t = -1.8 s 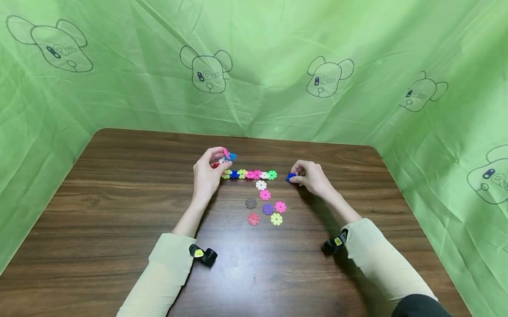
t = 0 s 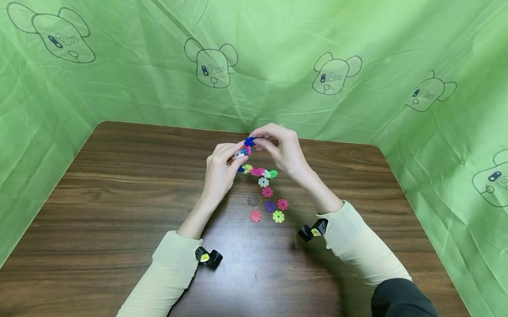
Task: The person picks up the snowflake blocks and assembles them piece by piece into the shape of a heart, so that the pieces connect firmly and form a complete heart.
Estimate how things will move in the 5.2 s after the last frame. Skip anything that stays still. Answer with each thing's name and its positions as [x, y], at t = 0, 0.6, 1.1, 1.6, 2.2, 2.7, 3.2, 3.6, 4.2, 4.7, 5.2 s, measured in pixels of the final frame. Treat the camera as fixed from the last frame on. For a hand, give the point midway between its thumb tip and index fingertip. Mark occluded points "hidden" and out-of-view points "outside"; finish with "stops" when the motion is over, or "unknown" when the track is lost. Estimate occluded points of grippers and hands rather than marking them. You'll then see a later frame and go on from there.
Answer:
multicolored snowflake block chain: [242, 170] [241, 173] [241, 175] [242, 176] [239, 176] [233, 171] [229, 170] [229, 170] [234, 172] [241, 176] [244, 179]
dark blue snowflake block: [249, 142] [242, 147] [242, 151] [244, 151] [239, 148] [228, 143] [221, 140] [222, 140] [229, 143] [233, 147] [234, 148]
white snowflake block: [264, 181] [264, 181] [264, 181] [264, 181] [264, 181] [264, 181] [263, 182] [263, 182] [267, 170] [256, 154] [251, 151]
left hand: [245, 148] [245, 151] [246, 152] [247, 152] [240, 151] [230, 146] [225, 144] [225, 145] [233, 148] [238, 154] [240, 157]
right hand: [251, 138] [243, 144] [245, 149] [246, 150] [243, 146] [258, 169] [262, 180] [260, 184] [265, 167] [254, 155] [247, 149]

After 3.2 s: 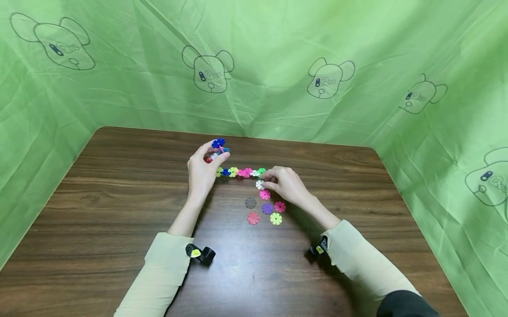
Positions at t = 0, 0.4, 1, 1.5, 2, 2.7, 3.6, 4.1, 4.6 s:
multicolored snowflake block chain: [226, 173] [226, 173] [232, 174] [238, 178] [241, 182] stops
dark blue snowflake block: [218, 143] [219, 143] [226, 146] [230, 150] [231, 151] [236, 151] [236, 155] stops
white snowflake block: [260, 184] [261, 184] [264, 172] [253, 157] [247, 154] [249, 150] [246, 152] stops
left hand: [222, 147] [222, 148] [230, 151] [235, 157] [237, 160] stops
right hand: [259, 183] [258, 186] [262, 170] [251, 157] [244, 152] [246, 149] [244, 150] stops

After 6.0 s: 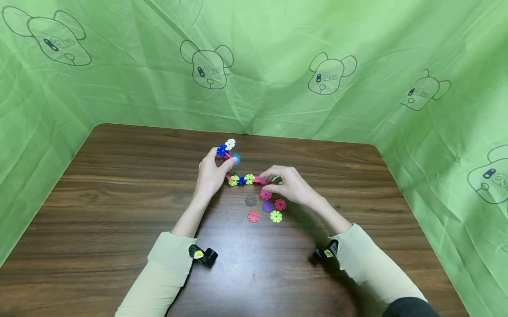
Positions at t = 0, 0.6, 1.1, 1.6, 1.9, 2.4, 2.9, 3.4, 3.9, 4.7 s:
dark blue snowflake block: [222, 151] [223, 150] [229, 152] [232, 154] [232, 156] [235, 156] [235, 158] [235, 159] [235, 160] [220, 156]
white snowflake block: [230, 144] [231, 144] [238, 147] [241, 150] [242, 152] [244, 153] [244, 154] [243, 156] [243, 157] [229, 150]
pink snowflake block: [266, 194] [265, 195] [269, 180] [265, 154] [259, 150] [255, 148] [253, 148] [249, 151] [249, 151] [235, 143]
left hand: [230, 157] [231, 157] [236, 159] [239, 160] [241, 159] [243, 160] [243, 160] [244, 155] [245, 157] [231, 150]
right hand: [259, 185] [260, 195] [265, 182] [263, 152] [257, 147] [254, 145] [251, 147] [250, 148] [247, 150] [256, 165]

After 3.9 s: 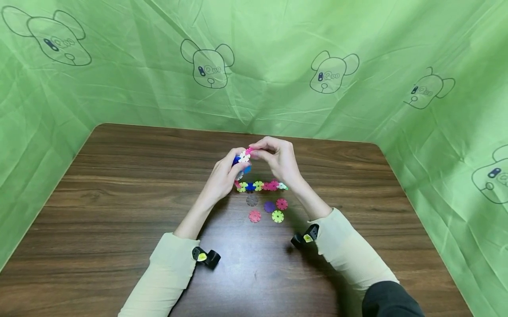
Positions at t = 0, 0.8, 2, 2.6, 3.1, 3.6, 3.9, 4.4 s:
dark blue snowflake block: [237, 160] [221, 156] [218, 154] [225, 156] [231, 159] stops
white snowflake block: [245, 157] [230, 150] [227, 148] [234, 151] [240, 155] [242, 157] stops
pink snowflake block: [250, 151] [236, 142] [232, 141] [241, 145] [248, 149] stops
gray snowflake block: [252, 200] [252, 200] [251, 199] [262, 173] [262, 157] [264, 153] stops
left hand: [246, 157] [232, 150] [228, 147] [236, 151] [242, 154] stops
right hand: [248, 150] [258, 165] [248, 202] [257, 172] [259, 158] stops

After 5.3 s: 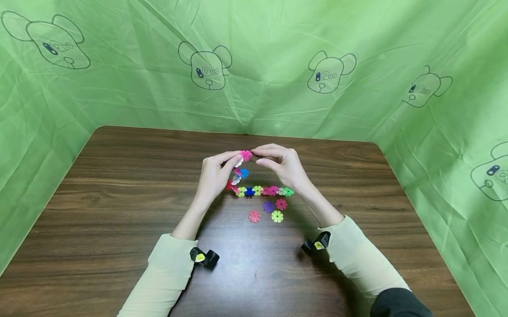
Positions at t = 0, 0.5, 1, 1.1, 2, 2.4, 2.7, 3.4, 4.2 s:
white snowflake block: [239, 162] [238, 162] [237, 161] [238, 161] [228, 158] [227, 158] [228, 158] [229, 159] [236, 163]
pink snowflake block: [245, 156] [244, 156] [243, 154] [243, 154] [232, 149] [231, 149] [231, 150] [234, 151] [243, 155]
gray snowflake block: [256, 156] [253, 155] [253, 154] [252, 153] [242, 148] [240, 148] [241, 149] [244, 151] [252, 155]
pink snowflake block: [281, 204] [281, 204] [281, 204] [281, 204] [281, 204] [281, 204] [281, 204] [283, 186] [268, 157]
left hand: [240, 154] [239, 154] [239, 153] [237, 152] [227, 148] [226, 148] [227, 149] [229, 151] [238, 154]
right hand: [253, 156] [251, 157] [250, 154] [249, 152] [275, 195] [276, 205] [276, 206] [279, 187] [267, 155]

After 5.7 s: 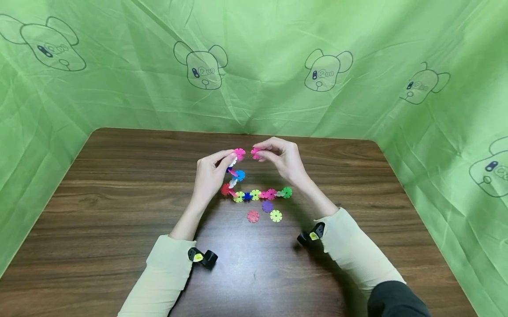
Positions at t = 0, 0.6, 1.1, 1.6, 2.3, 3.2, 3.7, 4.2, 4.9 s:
dark blue snowflake block: [229, 169] [224, 166] [220, 166] [217, 165] [219, 166] [220, 166] stops
white snowflake block: [233, 162] [226, 158] [223, 157] [220, 156] [222, 157] [223, 158] [224, 158] stops
pink snowflake block: [239, 154] [232, 150] [227, 149] [224, 148] [226, 149] [228, 150] [229, 150] stops
gray snowflake block: [248, 153] [241, 149] [236, 147] [233, 146] [234, 147] [236, 148] [238, 148] stops
pink snowflake block: [256, 153] [249, 148] [244, 144] [241, 144] [243, 145] [244, 146] [247, 148] [249, 148] [251, 149]
purple snowflake block: [268, 206] [268, 206] [268, 206] [267, 206] [265, 208] [268, 189] [268, 167] [266, 154] [263, 148]
left hand: [234, 152] [227, 149] [222, 148] [220, 147] [221, 149] [222, 150] [223, 150] stops
right hand: [255, 149] [260, 165] [261, 199] [262, 210] [261, 211] [265, 189] [266, 168] [264, 154] [262, 145]

